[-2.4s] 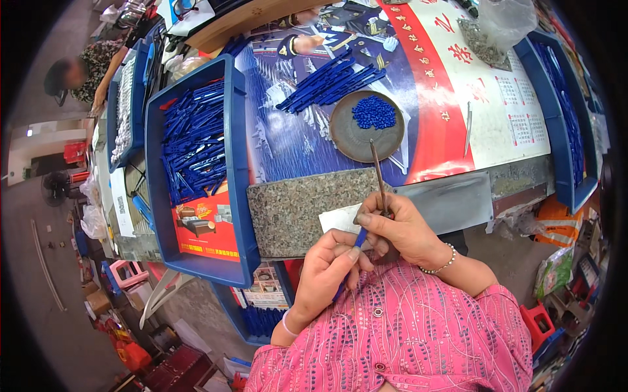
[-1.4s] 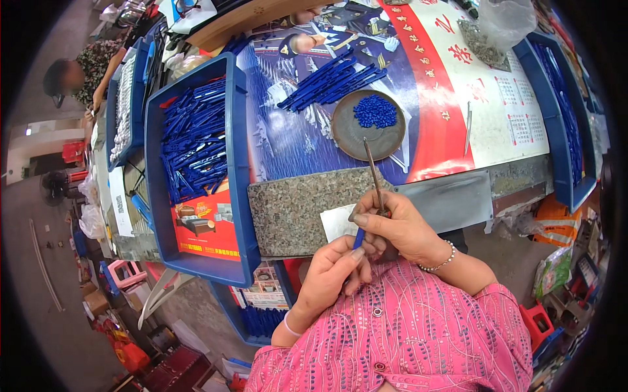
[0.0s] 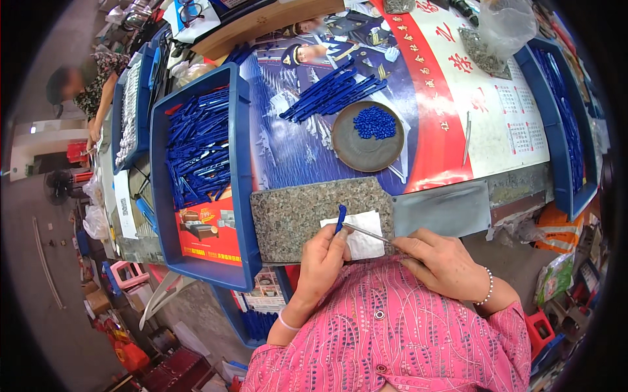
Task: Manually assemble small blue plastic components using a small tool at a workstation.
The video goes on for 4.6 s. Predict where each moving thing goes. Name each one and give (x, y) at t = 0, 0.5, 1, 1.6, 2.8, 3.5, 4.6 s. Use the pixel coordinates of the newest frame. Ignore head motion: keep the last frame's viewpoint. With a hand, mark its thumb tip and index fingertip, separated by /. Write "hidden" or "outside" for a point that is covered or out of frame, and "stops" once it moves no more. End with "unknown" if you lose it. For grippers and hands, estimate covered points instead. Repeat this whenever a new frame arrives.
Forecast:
blue plastic stick with hooked end: (339, 221) (344, 223) (344, 223) (350, 219) (335, 239) (350, 238) (355, 240)
screwdriver with dark handle: (385, 240) (387, 240) (384, 243) (386, 242) (397, 262) (386, 260) (385, 262)
left hand: (344, 233)/(351, 233) (347, 235)/(347, 234) (348, 236)/(344, 239) (355, 235)/(346, 238) (336, 253)/(344, 242) (352, 250)/(364, 251) (356, 254)/(352, 250)
right hand: (409, 265)/(398, 243) (415, 263)/(401, 244) (415, 265)/(400, 245) (418, 263)/(404, 244) (398, 266)/(388, 243) (421, 280)/(405, 263) (420, 283)/(400, 264)

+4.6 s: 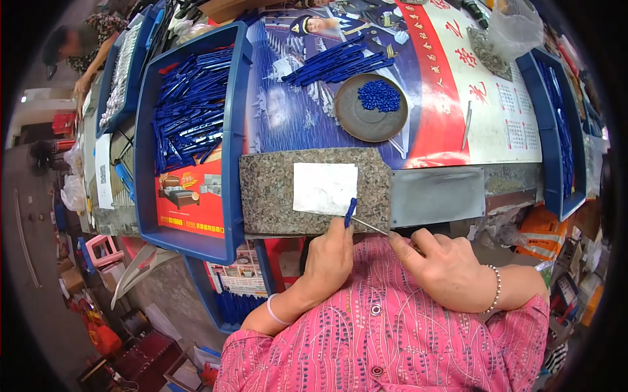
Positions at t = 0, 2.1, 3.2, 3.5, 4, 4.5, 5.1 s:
blue plastic stick with hooked end: (349, 215) (349, 222) (346, 210) (348, 208) (345, 209) (342, 205) (339, 204)
screwdriver with dark handle: (387, 234) (409, 126) stops
metal tweezers: (467, 125) (400, 216) (375, 220) (376, 222) (371, 220) (362, 219) (356, 216)
left hand: (350, 230)/(345, 226) (343, 211)/(363, 221) (343, 220)/(355, 218) (345, 221)/(357, 216) (348, 222)/(354, 212) (345, 221)/(358, 206) (340, 218)/(355, 201)
right hand: (419, 262)/(399, 240) (423, 215)/(437, 210) (388, 232)/(388, 217) (390, 234)/(389, 219) (384, 231)/(383, 216) (374, 231)/(372, 218) (366, 225)/(367, 214)

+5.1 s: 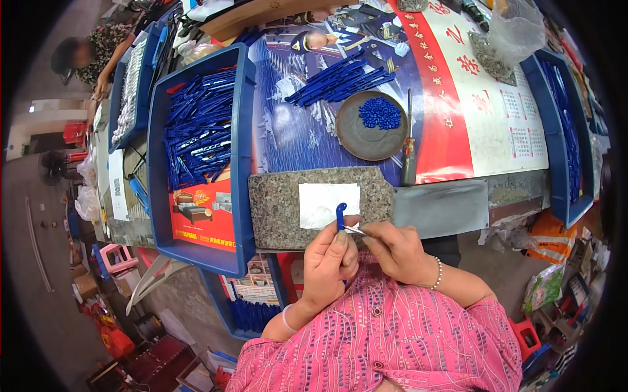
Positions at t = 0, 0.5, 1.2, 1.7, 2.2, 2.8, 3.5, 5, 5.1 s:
blue plastic stick with hooked end: (341, 221) (344, 220) (350, 224) (353, 221) (346, 217) (347, 222) (345, 226) stops
metal tweezers: (358, 231) (359, 231) (378, 232) (367, 234) (360, 232) (357, 239) (347, 251) stops
left hand: (342, 235)/(356, 218) (343, 234)/(359, 218) (352, 239)/(351, 215) (349, 240)/(343, 211) (343, 236)/(338, 208) (345, 241)/(340, 214) (343, 242)/(337, 223) (343, 243)/(344, 232) (343, 243)/(345, 234)
right hand: (368, 241)/(367, 230) (366, 237)/(366, 228) (367, 237)/(370, 221) (363, 239)/(364, 227) (355, 234)/(356, 217) (356, 235)/(358, 226) (353, 243)/(359, 235) stops

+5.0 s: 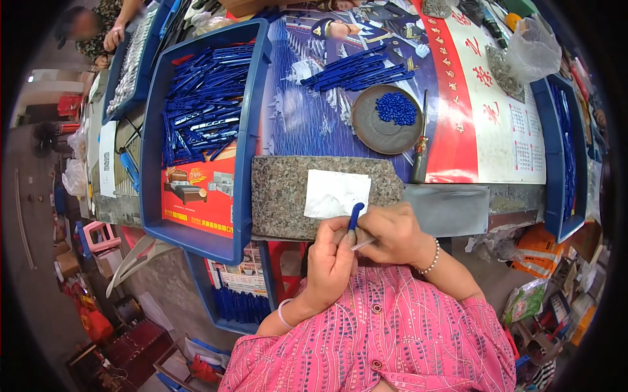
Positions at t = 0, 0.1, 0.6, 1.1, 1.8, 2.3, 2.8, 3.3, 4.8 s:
blue plastic stick with hooked end: (353, 220) (353, 220) (335, 216) (350, 221) (337, 259) (344, 252) (365, 258) (369, 247) (349, 251)
metal tweezers: (364, 244) (360, 248) (422, 231) (407, 262) (383, 257) (481, 142) stops
left hand: (350, 235)/(350, 224) (349, 235)/(351, 227) (332, 227)/(337, 219) (346, 232)/(345, 217) (334, 249)/(354, 241) (345, 248)/(354, 232) (363, 236)/(375, 250) (373, 246)/(379, 236) (347, 254)/(354, 240)
right hand: (360, 235)/(369, 227) (360, 238)/(370, 228) (410, 232)/(415, 230) (403, 266)/(408, 255) (399, 264)/(394, 253) (485, 153)/(487, 138) (379, 233)/(368, 225) (387, 213)/(371, 215) (403, 257)/(401, 242)

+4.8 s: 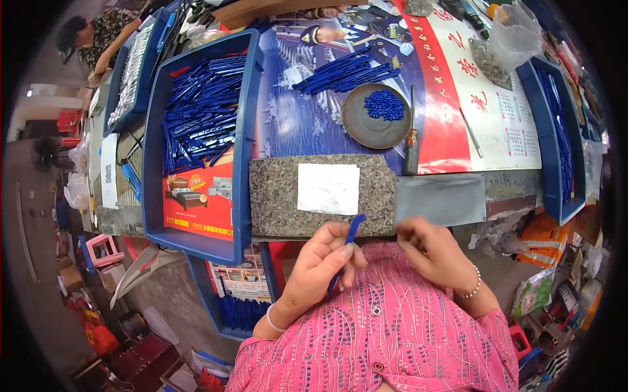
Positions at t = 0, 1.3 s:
blue plastic stick with hooked end: (347, 244) (373, 250)
left hand: (346, 246)/(352, 233) (378, 227)/(391, 232)
right hand: (403, 248)/(400, 234) (388, 209)/(386, 219)

